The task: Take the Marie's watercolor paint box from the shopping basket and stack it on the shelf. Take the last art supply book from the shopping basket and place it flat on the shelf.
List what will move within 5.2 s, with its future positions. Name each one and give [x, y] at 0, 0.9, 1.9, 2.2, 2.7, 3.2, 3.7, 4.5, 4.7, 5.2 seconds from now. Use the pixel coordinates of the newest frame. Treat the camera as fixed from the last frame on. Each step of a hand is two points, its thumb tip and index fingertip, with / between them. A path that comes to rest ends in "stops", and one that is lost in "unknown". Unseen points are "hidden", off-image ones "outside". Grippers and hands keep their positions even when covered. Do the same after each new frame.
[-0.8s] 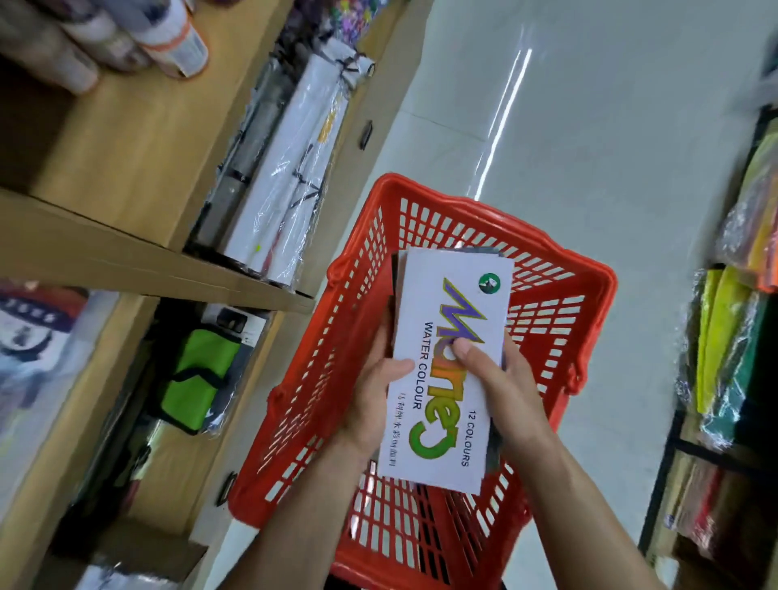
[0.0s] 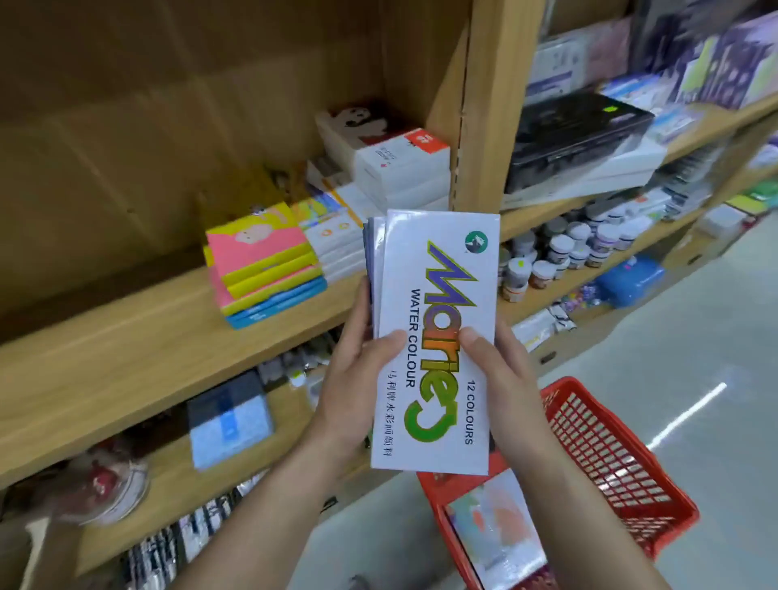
stack of Marie's watercolor paint boxes: [435, 341] [135, 297] [146, 273] stops
art supply book with colorful abstract cover: [498, 530] [498, 530] [498, 530] [498, 530] [498, 530] [494, 516] [512, 472] outside outside [13, 363]
left hand: [404, 341]/[383, 275] [71, 302]/[75, 296] [148, 392]/[133, 353] [402, 454]/[395, 428] [459, 475]/[448, 430] [463, 470]/[453, 427] [468, 457]/[459, 410] outside outside outside
right hand: [457, 334]/[445, 310] [121, 291]/[111, 296] [303, 393]/[320, 364] [492, 467]/[514, 454] [506, 510]/[536, 508] [512, 484]/[531, 502] [546, 447]/[574, 475] outside/[3, 383] outside/[7, 356] [4, 375]/[37, 338]

